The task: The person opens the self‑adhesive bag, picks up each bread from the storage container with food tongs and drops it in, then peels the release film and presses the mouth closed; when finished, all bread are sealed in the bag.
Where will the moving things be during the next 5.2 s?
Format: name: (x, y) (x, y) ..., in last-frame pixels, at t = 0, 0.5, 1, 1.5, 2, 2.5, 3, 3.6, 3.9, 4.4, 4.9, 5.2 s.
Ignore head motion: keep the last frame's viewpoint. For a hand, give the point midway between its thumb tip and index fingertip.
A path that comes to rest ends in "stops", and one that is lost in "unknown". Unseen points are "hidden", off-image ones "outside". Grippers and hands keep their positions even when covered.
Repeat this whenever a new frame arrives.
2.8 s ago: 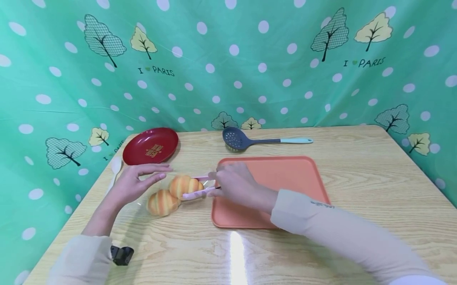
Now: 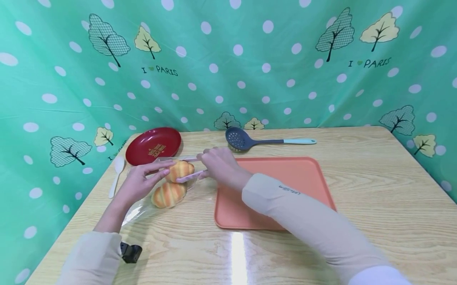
pink-tipped metal food tongs: (201, 166) (204, 165) (202, 165) (206, 167) (212, 173) (207, 169) (201, 171) (218, 168) (233, 162) (279, 150) (324, 155) (344, 160)
striped croissant bread: (180, 171) (182, 172) (180, 170) (185, 173) (188, 180) (182, 176) (178, 178) stops
right hand: (197, 172) (199, 171) (197, 169) (202, 171) (208, 177) (200, 171) (197, 177) (212, 171) (228, 163) (275, 150) (321, 156) (341, 162)

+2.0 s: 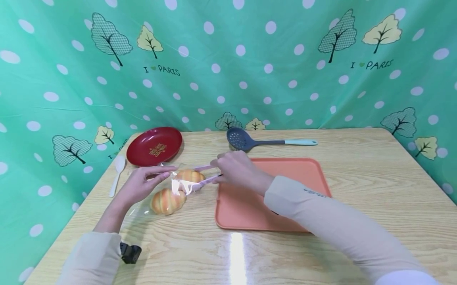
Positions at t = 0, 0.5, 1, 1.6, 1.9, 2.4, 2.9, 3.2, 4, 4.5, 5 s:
pink-tipped metal food tongs: (214, 173) (209, 169) (203, 171) (220, 168) (235, 162) (281, 150) (326, 156) (345, 161) (366, 189) stops
striped croissant bread: (189, 180) (183, 176) (179, 178) stops
right hand: (209, 177) (202, 171) (198, 176) (213, 171) (230, 163) (278, 151) (323, 157) (343, 163) (365, 186) (365, 187) (357, 172)

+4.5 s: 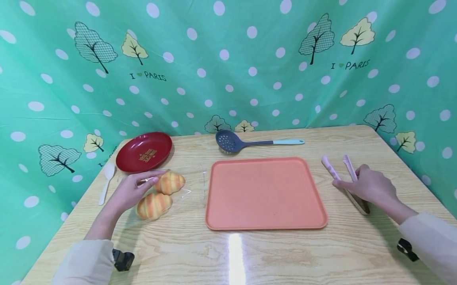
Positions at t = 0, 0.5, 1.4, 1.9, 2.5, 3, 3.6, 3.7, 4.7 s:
striped croissant bread: (154, 206) (154, 206) (154, 206) (154, 206) (154, 206) (154, 206) (156, 207) (156, 208) (166, 205)
left hand: (157, 177) (158, 178) (157, 177) (156, 177) (155, 177) (155, 177) (169, 167) (173, 164) (187, 167)
right hand: (348, 183) (340, 168) (248, 173) (210, 184) (189, 198) (185, 204) (186, 211) (187, 214) (186, 215)

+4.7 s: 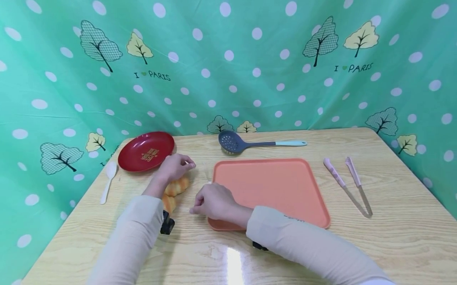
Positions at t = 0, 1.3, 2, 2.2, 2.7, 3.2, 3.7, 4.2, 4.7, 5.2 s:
clear self-adhesive plastic bag: (178, 196) (176, 175) (168, 159) (172, 164) (167, 162) (169, 161) (170, 167) (168, 165) (170, 168) (176, 172)
striped croissant bread: (179, 185) (166, 169) (160, 164) (164, 172) (156, 171) (159, 176) (160, 185) (156, 184) (159, 189) (162, 186)
striped croissant bread: (168, 204) (180, 192) (187, 173) (191, 178) (184, 174) (187, 174) (187, 182) (184, 182) (187, 187) (190, 187)
left hand: (190, 166) (154, 137) (126, 134) (133, 143) (122, 141) (120, 143) (122, 151) (116, 140) (122, 143) (136, 136)
right hand: (190, 215) (201, 172) (192, 145) (191, 150) (192, 144) (191, 137) (196, 144) (196, 141) (196, 136) (151, 135)

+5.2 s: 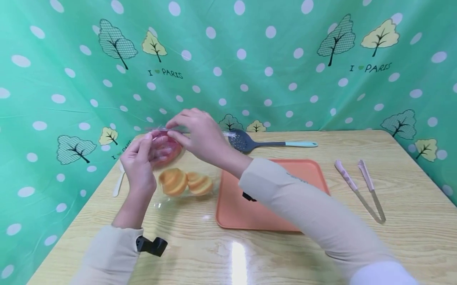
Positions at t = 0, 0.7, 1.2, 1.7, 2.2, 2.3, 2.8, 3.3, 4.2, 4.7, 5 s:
clear self-adhesive plastic bag: (186, 169) (188, 169) (184, 223) (184, 223) (184, 223) (184, 223) (184, 223) (180, 222) (170, 189) (174, 183) (176, 176)
striped croissant bread: (173, 182) (175, 182) (168, 214) (168, 214) (168, 214) (168, 214) (168, 214) (168, 213) (164, 208) (166, 203) (166, 198)
striped croissant bread: (200, 184) (200, 184) (194, 199) (194, 199) (194, 199) (194, 199) (194, 199) (193, 199) (191, 196) (193, 194) (194, 191)
left hand: (149, 132) (154, 132) (151, 130) (150, 139) (156, 169) (157, 178) (158, 191) (161, 184) (128, 180) (132, 181) (128, 164)
right hand: (164, 132) (156, 131) (158, 141) (177, 163) (200, 192) (208, 201) (223, 245) (218, 240) (193, 170) (199, 164) (205, 158)

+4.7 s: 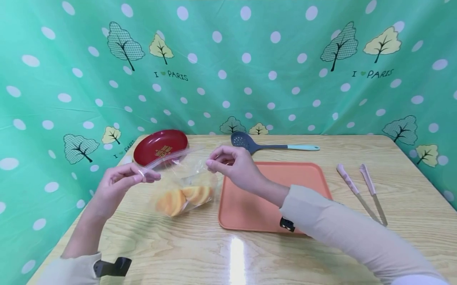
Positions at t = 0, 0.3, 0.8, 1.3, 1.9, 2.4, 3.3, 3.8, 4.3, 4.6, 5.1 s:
clear self-adhesive plastic bag: (179, 182) (181, 176) (181, 172) (182, 169) (184, 165) (193, 170) (194, 172) (196, 173) (197, 174) (196, 174) (193, 168)
striped croissant bread: (171, 202) (171, 197) (170, 199) (173, 193) (173, 183) (181, 184) (183, 186) (185, 187) (184, 189) (183, 189) (179, 188)
striped croissant bread: (197, 194) (198, 191) (198, 195) (201, 188) (199, 187) (204, 189) stops
thin release film strip: hidden hidden hidden hidden hidden hidden hidden hidden hidden (193, 133) (206, 126)
left hand: (138, 180) (135, 162) (141, 142) (145, 146) (151, 137) (173, 133) (182, 138) (186, 138) (188, 142) (191, 140) (171, 135)
right hand: (204, 164) (210, 158) (211, 145) (213, 139) (206, 123) (170, 133) (178, 135) (181, 133) (185, 136) (188, 133) (213, 116)

